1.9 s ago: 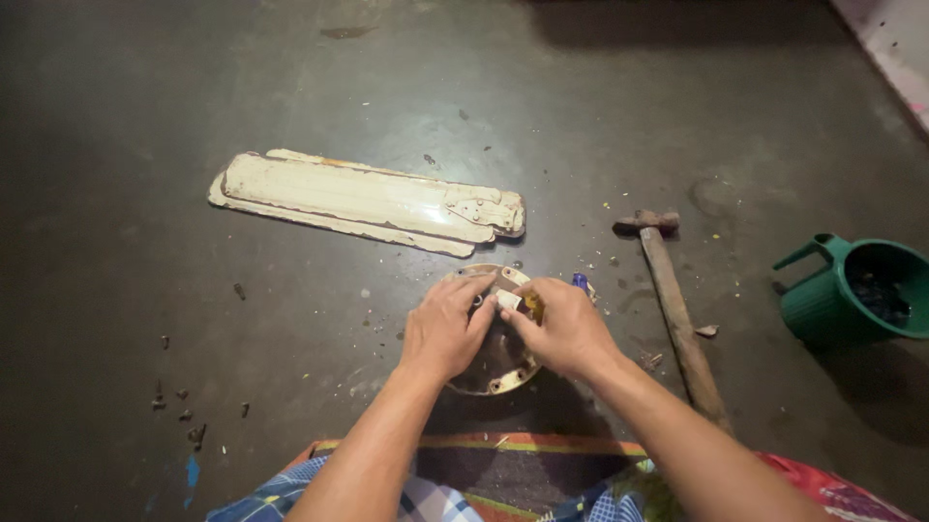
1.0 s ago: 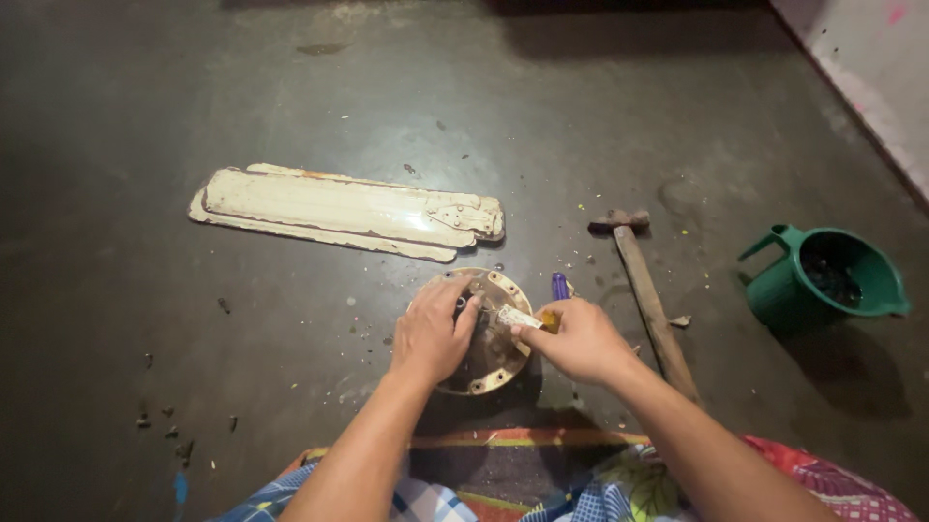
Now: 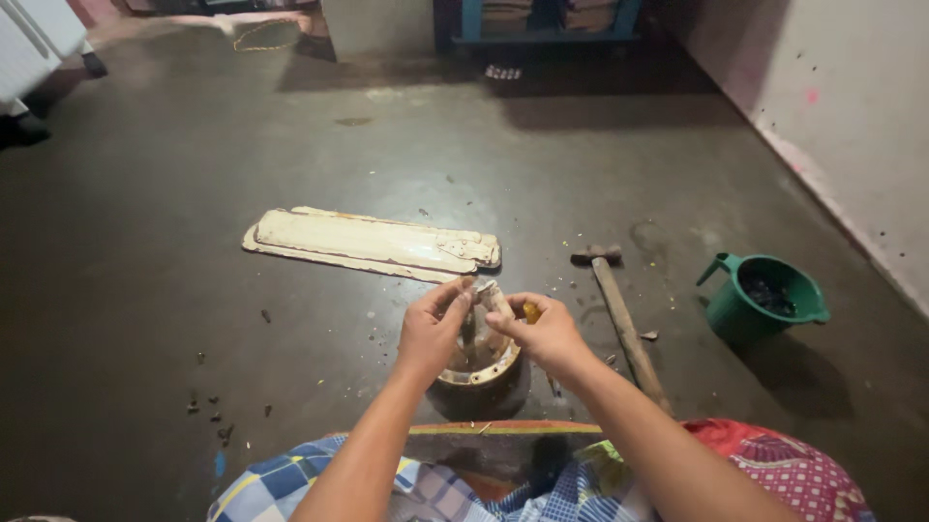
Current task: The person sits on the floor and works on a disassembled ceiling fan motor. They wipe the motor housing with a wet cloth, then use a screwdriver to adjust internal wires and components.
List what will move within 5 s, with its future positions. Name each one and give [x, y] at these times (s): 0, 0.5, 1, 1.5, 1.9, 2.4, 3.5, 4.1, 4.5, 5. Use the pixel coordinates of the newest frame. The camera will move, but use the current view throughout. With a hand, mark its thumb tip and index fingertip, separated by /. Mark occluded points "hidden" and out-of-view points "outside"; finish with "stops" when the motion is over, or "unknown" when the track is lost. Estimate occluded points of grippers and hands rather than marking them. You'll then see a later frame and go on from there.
white cylindrical capacitor with wires: [495, 302] [457, 328] [479, 292] [475, 316] [483, 303] [492, 319] [497, 311] [515, 320] [509, 308] [514, 306]
yellow-handled screwdriver: [531, 312] [541, 306] [520, 285] [516, 290] [522, 283] [524, 282] [531, 290] [538, 280] [537, 279] [558, 288]
left hand: [468, 294]/[473, 282] [452, 293]/[445, 295] [475, 277]/[479, 266] [477, 286]/[476, 286] [466, 277]/[470, 279] [464, 276]/[477, 288] [475, 282]/[472, 263] [415, 258]/[421, 265] [473, 291]/[477, 286] [470, 285]/[476, 283]
right hand: [489, 318]/[493, 307] [516, 322]/[515, 307] [495, 291]/[492, 264] [487, 298]/[482, 292] [509, 275]/[503, 282] [509, 277]/[504, 285] [507, 282]/[507, 285] [514, 277]/[511, 281] [513, 277]/[512, 281] [537, 283]/[538, 292]

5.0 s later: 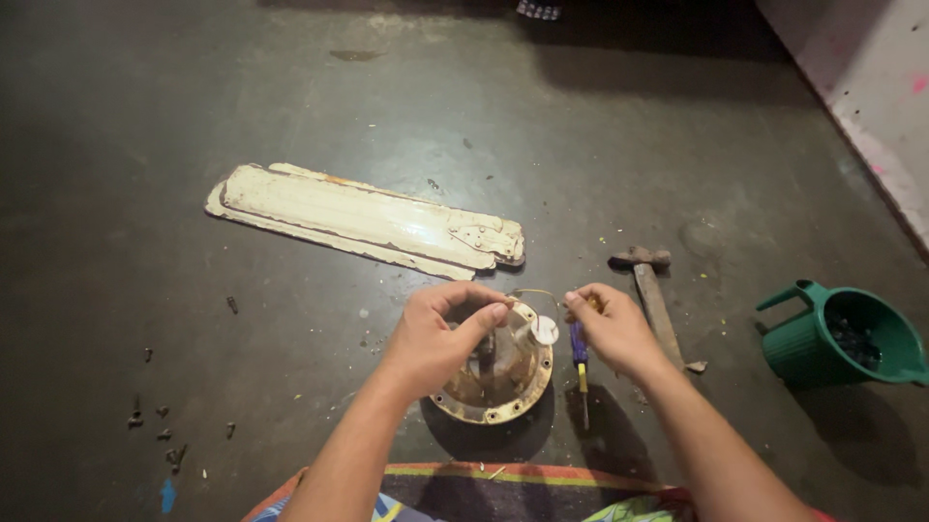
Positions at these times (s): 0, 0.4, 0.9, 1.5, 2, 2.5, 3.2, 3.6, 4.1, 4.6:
white cylindrical capacitor with wires: [544, 331] [521, 323] [514, 340] [504, 347] [514, 347] [539, 338] [540, 343] [525, 352] [522, 364] [521, 362]
left hand: [500, 313]/[506, 307] [506, 317]/[507, 309] [487, 308]/[489, 299] [496, 305]/[497, 293] [495, 308]/[484, 306] [452, 280]/[452, 282] [475, 285]/[483, 274] [505, 311]/[506, 301] [503, 308]/[506, 294] [495, 306]/[498, 299]
right hand: [569, 297]/[567, 305] [537, 321]/[525, 299] [548, 296]/[534, 290] [538, 299]/[522, 301] [520, 315]/[508, 315] [559, 288]/[549, 298] [575, 280]/[571, 291] [552, 287]/[546, 295] [535, 304]/[529, 309] [530, 308]/[527, 313]

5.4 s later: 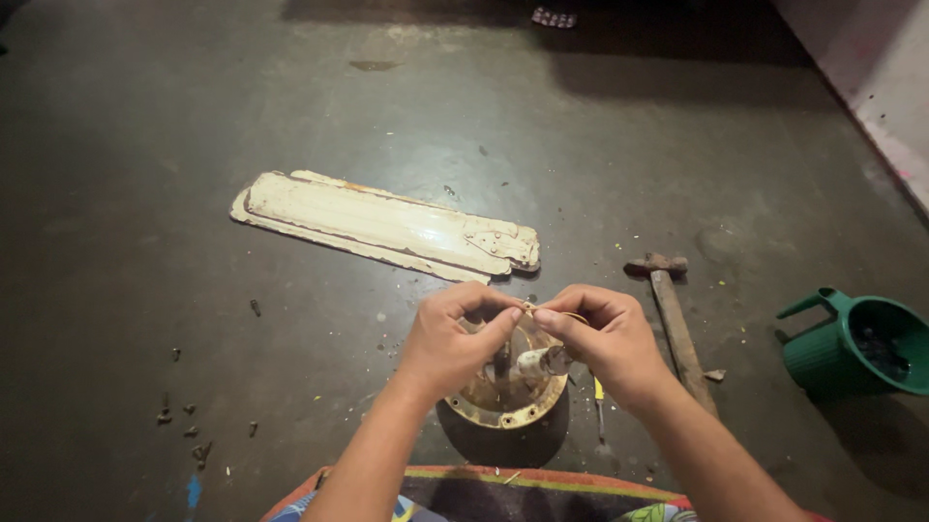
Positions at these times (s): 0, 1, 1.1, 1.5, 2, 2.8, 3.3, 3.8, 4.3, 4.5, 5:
white cylindrical capacitor with wires: [541, 362] [560, 331] [557, 325] [544, 290] [538, 325] [541, 333] [552, 341] [558, 339] [557, 342] [542, 343] [528, 345]
left hand: [511, 316]/[514, 309] [467, 308]/[456, 335] [465, 311]/[451, 344] [522, 385]/[475, 355] [503, 369]/[477, 340] [507, 357]/[503, 322] [480, 364]/[511, 338] [480, 364]/[518, 344] [489, 365]/[508, 322] [511, 381]/[506, 324] [514, 374]/[505, 308]
right hand: [546, 320]/[544, 321] [572, 294]/[570, 300] [574, 294]/[572, 298] [564, 299]/[558, 297] [552, 331]/[578, 328] [554, 345]/[574, 339] [557, 321]/[554, 311] [565, 336]/[565, 300] [567, 333]/[572, 311] [556, 327]/[557, 322] [543, 331]/[543, 331]

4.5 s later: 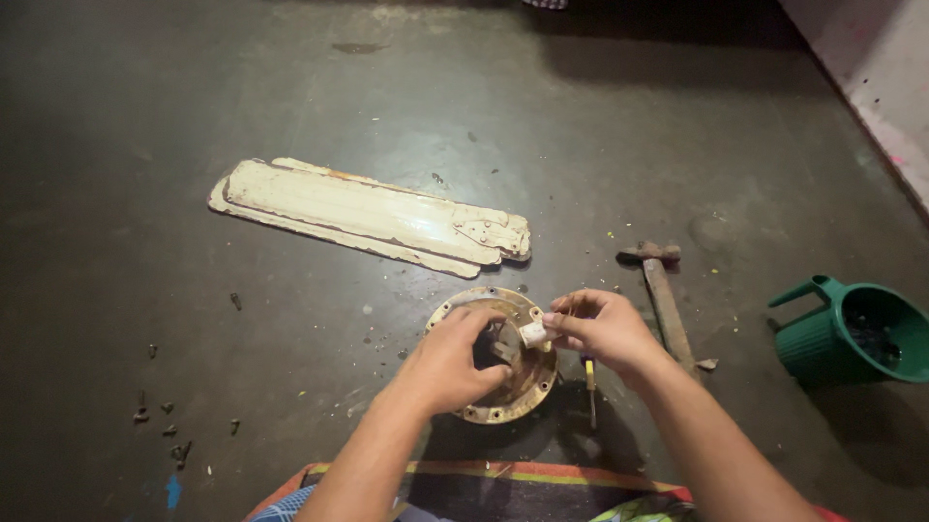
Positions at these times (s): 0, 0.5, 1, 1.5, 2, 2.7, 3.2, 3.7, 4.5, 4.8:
white cylindrical capacitor with wires: [536, 334] [521, 337] [509, 348] [508, 351] [549, 344] [589, 372] stops
dark wet cloth: [872, 336] [872, 336] [872, 336] [872, 336] [872, 336] [872, 336] [872, 336] [872, 336] [777, 334] [776, 338]
left hand: [504, 374]/[499, 316] [507, 367]/[498, 299] [489, 322]/[474, 324] [491, 322]/[478, 320] [488, 316]/[475, 319] [446, 290]/[446, 302] [443, 302]/[437, 300] [472, 320]/[483, 298] [702, 297]/[738, 293] [726, 315]/[732, 301]
right hand: [550, 317]/[551, 312] [537, 321]/[536, 321] [521, 335]/[525, 329] [521, 340]/[524, 336] [556, 322]/[568, 333] [608, 324]/[626, 318] [870, 324]/[890, 311] [815, 355]/[806, 331] [747, 349]/[765, 342] [769, 346]/[779, 337]

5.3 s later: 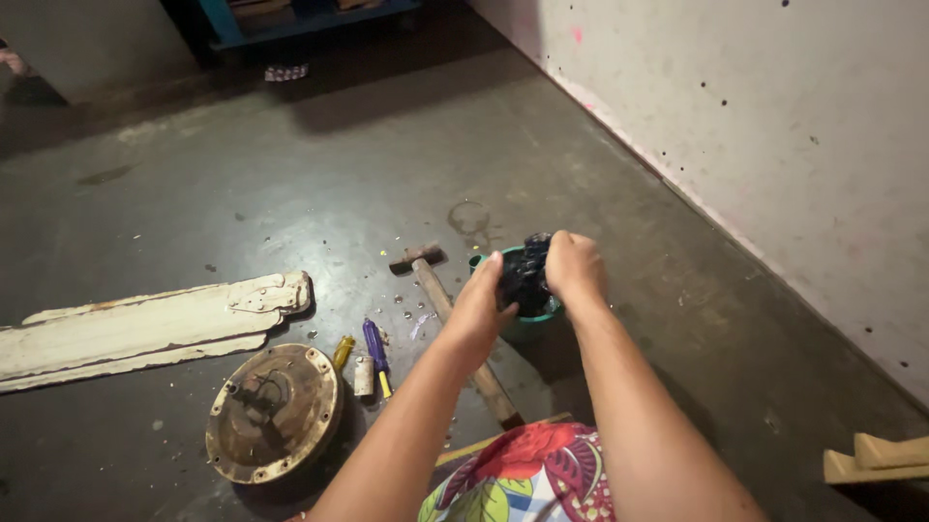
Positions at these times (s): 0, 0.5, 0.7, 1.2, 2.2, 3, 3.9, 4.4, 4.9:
dark wet cloth: [524, 276] [529, 253] [522, 250] [538, 258] hidden [536, 255] [519, 256] [528, 259] [549, 251]
left hand: [493, 258]/[506, 259] [535, 234]/[527, 230] [534, 242]/[527, 230] [532, 233]/[528, 229] [549, 233]/[504, 220] [441, 228]/[476, 238] [445, 227]/[465, 221] [403, 234]/[439, 230] [400, 236]/[439, 232]
right hand: [563, 239]/[557, 249] [553, 235]/[535, 251] [544, 233]/[524, 243] [567, 233]/[521, 234] [536, 240]/[507, 238] [521, 248]/[523, 258] [529, 245]/[527, 223] [519, 258]/[522, 231] [528, 215]/[534, 244]

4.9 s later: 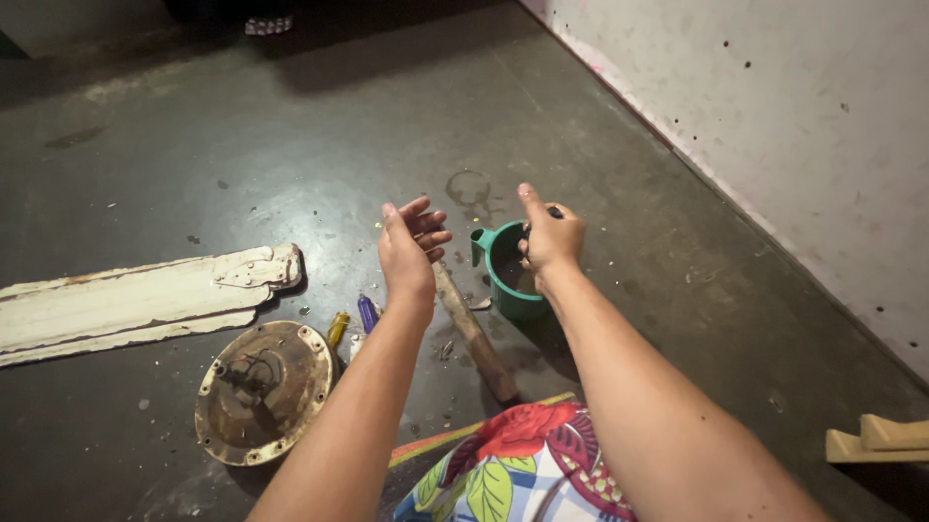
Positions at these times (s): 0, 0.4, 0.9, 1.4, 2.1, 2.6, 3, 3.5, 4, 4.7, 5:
dark wet cloth: [546, 225] [548, 229] [558, 224] [434, 105] hidden hidden hidden hidden outside [260, 272] [269, 305]
left hand: [386, 209]/[428, 204] [383, 206]/[427, 203] [362, 191]/[412, 199] outside unknown
right hand: [523, 187]/[530, 218] [540, 196]/[530, 221] [537, 200]/[546, 223] [415, 133]/[425, 82] unknown

